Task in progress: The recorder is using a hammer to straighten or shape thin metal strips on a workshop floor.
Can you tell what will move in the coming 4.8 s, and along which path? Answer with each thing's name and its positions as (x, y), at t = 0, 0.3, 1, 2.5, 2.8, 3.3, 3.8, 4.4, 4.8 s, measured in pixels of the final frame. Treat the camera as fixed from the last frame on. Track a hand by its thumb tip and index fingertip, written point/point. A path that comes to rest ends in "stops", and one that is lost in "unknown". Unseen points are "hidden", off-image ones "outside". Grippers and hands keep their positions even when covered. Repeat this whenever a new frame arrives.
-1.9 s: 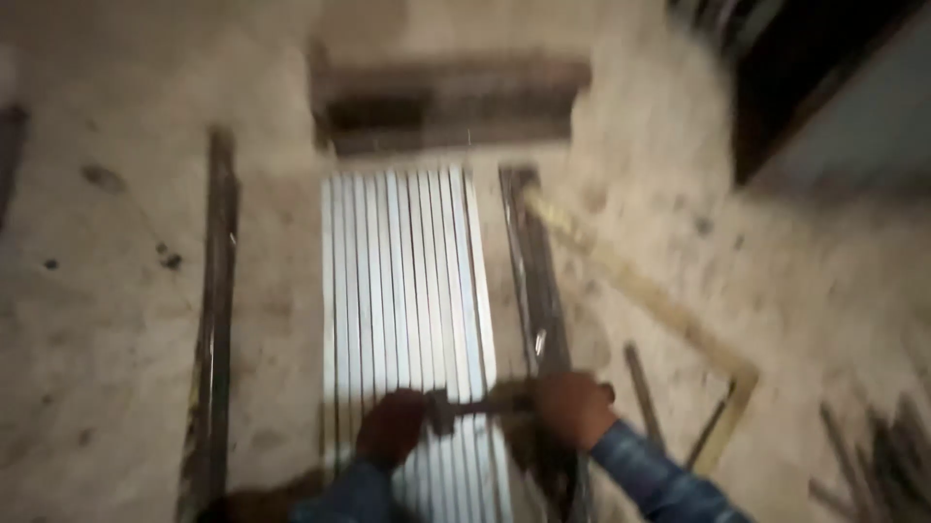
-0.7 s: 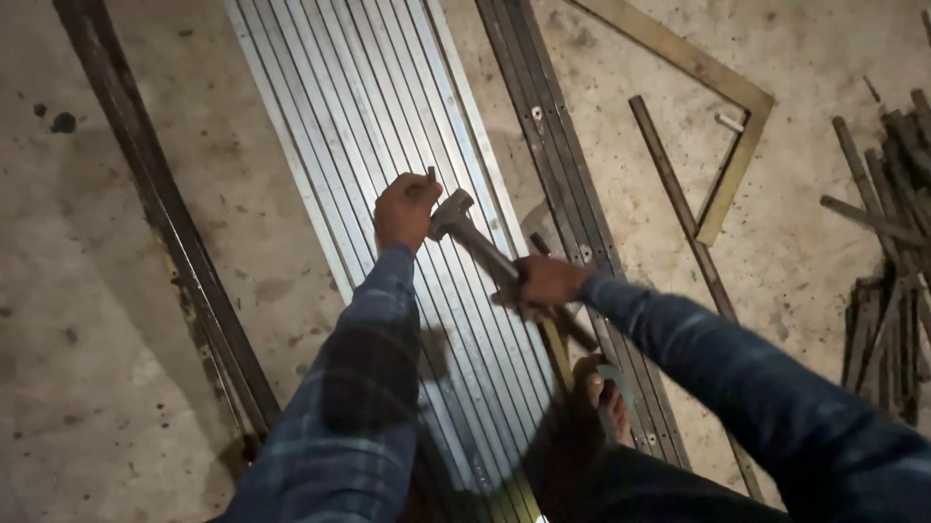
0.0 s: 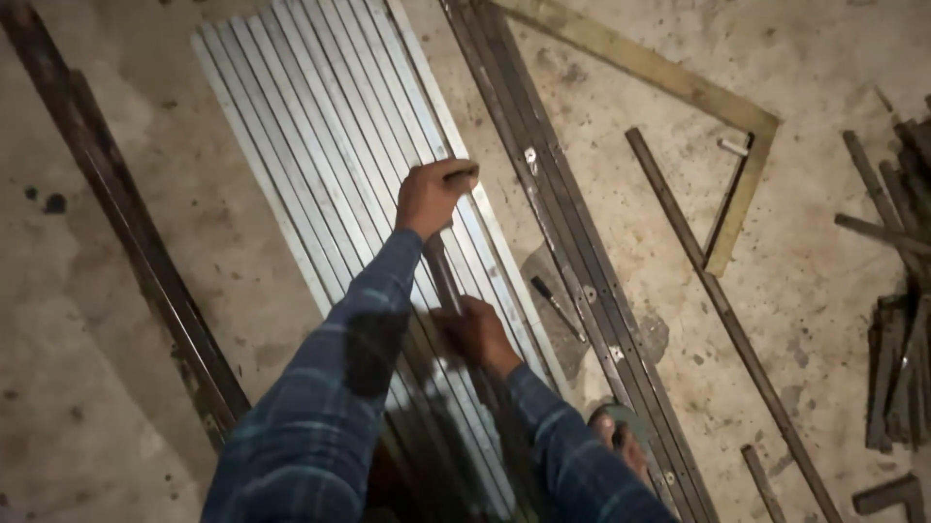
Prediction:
metal hammer: (444, 279) (445, 288) (454, 283) (479, 284) (459, 297) (456, 294) (457, 292) (460, 293) (555, 208)
small metal punch: (463, 173) (462, 165) (462, 166) (412, 174) (427, 175) (428, 171) (430, 169) (438, 175) (451, 176)
left hand: (476, 179)/(473, 166) (470, 169)/(470, 157) (470, 167)/(468, 158) (427, 171)/(420, 159) (439, 179)/(435, 167) (441, 176)/(435, 164) (442, 173)/(433, 162) (443, 183)/(439, 173) (442, 187)/(450, 168)
right hand: (437, 314)/(441, 315) (431, 311)/(441, 321) (436, 306)/(442, 313) (469, 308)/(468, 320) (449, 312)/(451, 331) (446, 309)/(447, 330) (445, 309)/(447, 332) (454, 313)/(449, 332) (511, 267)/(531, 259)

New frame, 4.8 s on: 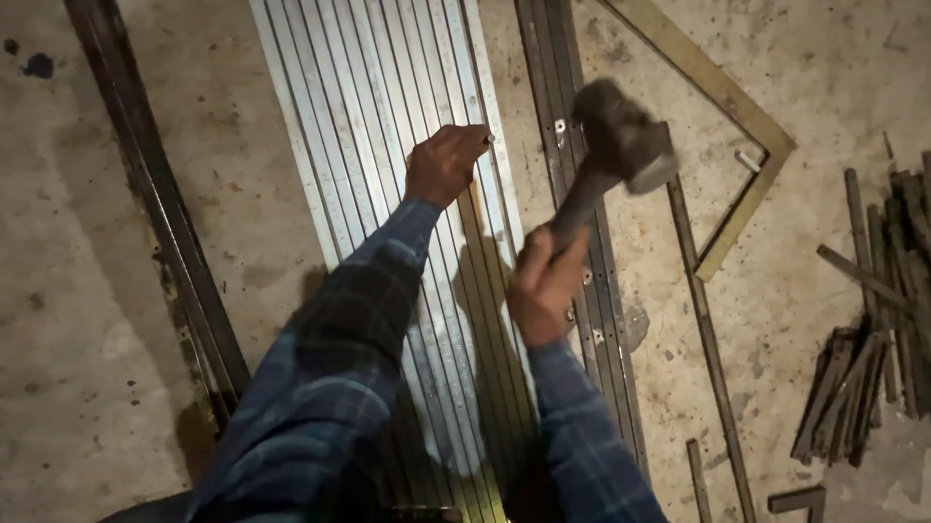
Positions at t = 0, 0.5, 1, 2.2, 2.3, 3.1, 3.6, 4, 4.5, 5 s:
metal hammer: (589, 189) (485, 265) (473, 257) (474, 255) (474, 257) (508, 218) (463, 272) stops
small metal punch: (484, 139) (442, 137) (449, 132) (454, 130) (457, 132) (450, 164) (435, 146) (447, 134) (450, 134) (460, 145)
left hand: (472, 148)/(486, 131) (458, 141)/(450, 131) (462, 138)/(457, 128) (463, 134)/(455, 123) (462, 137)/(455, 126) (450, 174)/(452, 166) (449, 154)/(443, 141) (459, 139)/(454, 132) (460, 138)/(457, 134) (460, 155)/(459, 149)
right hand: (536, 238)/(552, 235) (483, 282)/(468, 301) (471, 271)/(462, 292) (475, 268)/(461, 292) (475, 271)/(461, 295) (491, 243)/(500, 256) (455, 287)/(448, 305) stops

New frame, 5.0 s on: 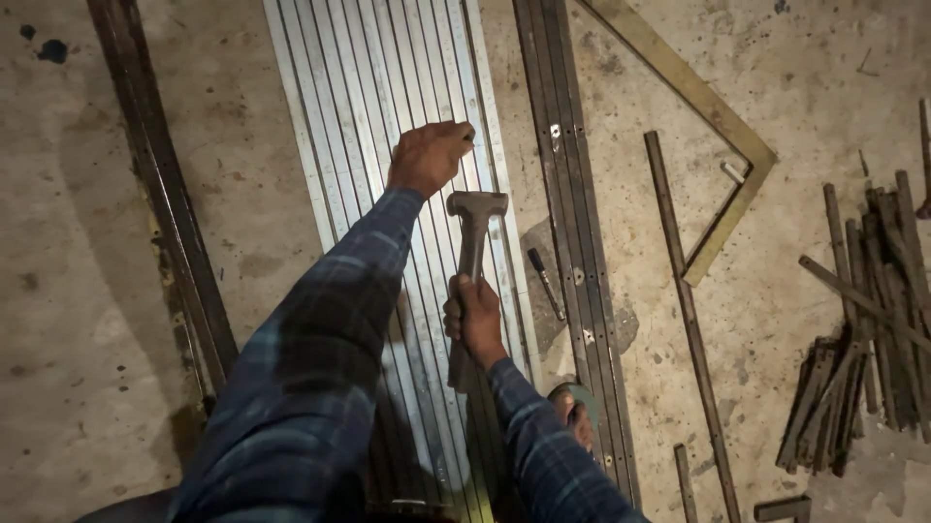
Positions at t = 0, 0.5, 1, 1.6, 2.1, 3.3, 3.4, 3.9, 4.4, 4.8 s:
metal hammer: (470, 261) (573, 184) (491, 253) (486, 250) (486, 244) (460, 246) stops
small metal punch: (468, 137) (485, 137) (457, 127) (458, 129) (463, 135) (447, 126) stops
left hand: (468, 146)/(467, 140) (481, 145)/(484, 135) (468, 134)/(464, 121) (469, 134)/(466, 126) (467, 141)/(464, 130) (460, 132)/(456, 123) stops
right hand: (463, 274)/(456, 291) (537, 222)/(534, 227) (488, 269)/(473, 283) (480, 265)/(470, 280) (480, 266)/(474, 276) (459, 261)/(450, 278) stops

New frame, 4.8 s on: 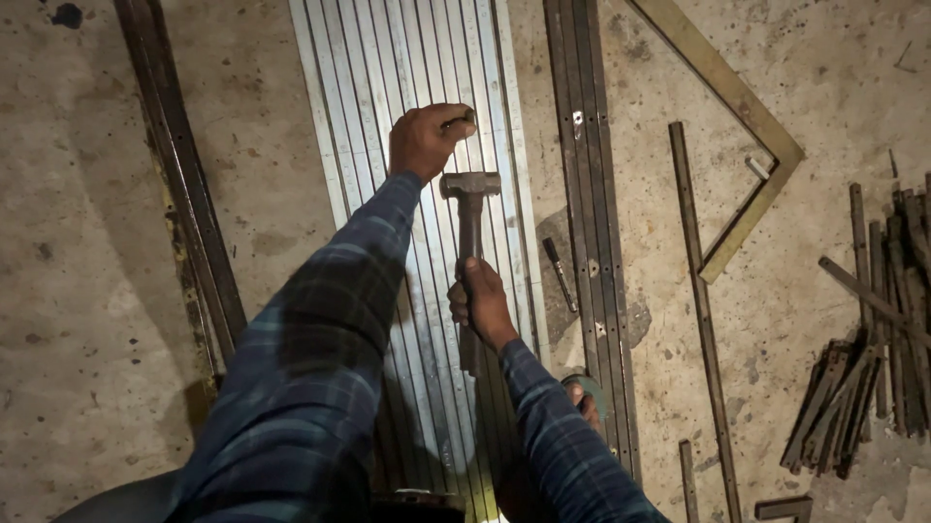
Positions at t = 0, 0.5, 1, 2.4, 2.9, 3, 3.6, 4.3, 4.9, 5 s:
metal hammer: (470, 241) (483, 247) (539, 188) (495, 252) (495, 251) (494, 251) (562, 184) (478, 259) (481, 245) (482, 245)
small metal punch: (463, 118) (471, 138) (480, 136) (449, 126) (448, 124) (450, 125) (460, 142) (444, 132) (439, 123) (439, 122)
left hand: (473, 125)/(469, 117) (475, 143)/(473, 136) (483, 145)/(483, 135) (456, 133)/(451, 120) (454, 132)/(450, 117) (454, 129)/(450, 115) (462, 148)/(461, 136) (454, 138)/(451, 125) (445, 131)/(442, 117) (445, 131)/(442, 117)
right hand: (472, 256)/(459, 278) (486, 265)/(470, 284) (516, 226)/(533, 227) (496, 261)/(480, 283) (497, 261)/(480, 282) (496, 261)/(481, 283) (522, 231)/(530, 229) (476, 277)/(466, 292) (480, 260)/(471, 279) (481, 260)/(470, 278)

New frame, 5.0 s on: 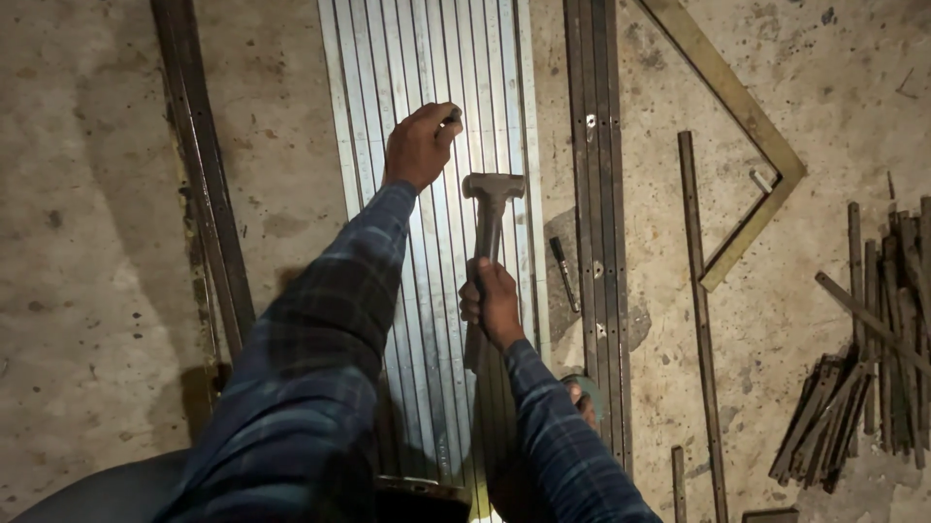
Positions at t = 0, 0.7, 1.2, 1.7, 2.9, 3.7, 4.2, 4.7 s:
metal hammer: (486, 243) (517, 197) (504, 211) (486, 238) (519, 188) (482, 236) (484, 226) (483, 226)
small metal punch: (451, 116) (468, 140) (448, 133) (431, 121) (450, 143) (428, 113) stops
left hand: (456, 125)/(454, 111) (466, 146)/(469, 137) (456, 136)/(452, 126) (442, 125)/(438, 114) (444, 144)/(449, 136) (441, 122)/(437, 111) stops
right hand: (484, 258)/(472, 275) (504, 239)/(499, 248) (494, 239)/(496, 250) (485, 256)/(474, 267) (503, 233)/(494, 241) (480, 252)/(467, 265) (481, 243)/(469, 255) (480, 244)/(468, 257)

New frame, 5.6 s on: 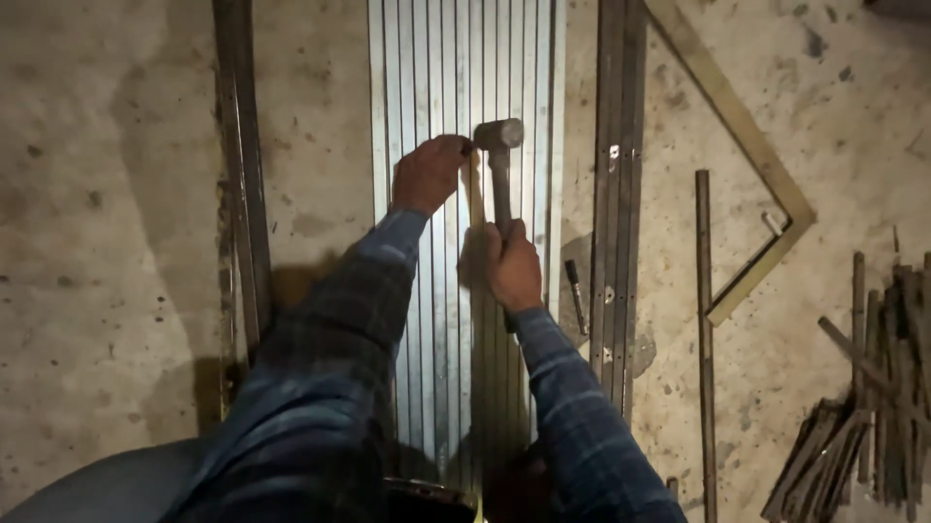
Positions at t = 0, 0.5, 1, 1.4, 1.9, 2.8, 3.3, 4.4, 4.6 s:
metal hammer: (502, 198) (497, 253) (503, 247) (505, 249) (526, 186) (501, 238) (506, 227) (508, 226) (539, 197)
small metal punch: (467, 147) (450, 133) (451, 130) (452, 132) (458, 146) (437, 49) (459, 132) (471, 148) (472, 152)
left hand: (463, 154)/(467, 146) (460, 139)/(460, 129) (457, 139)/(455, 123) (458, 141)/(457, 126) (456, 148)/(458, 138) (446, 70)/(448, 56) (467, 140)/(467, 127) (470, 156)/(470, 146) (471, 156)/(472, 151)
right hand: (492, 224)/(508, 231) (496, 270)/(482, 280) (499, 265)/(487, 276) (500, 265)/(488, 279) (508, 235)/(508, 251) (496, 247)/(485, 263) (508, 243)/(492, 263) (505, 239)/(489, 264) (516, 242)/(537, 239)

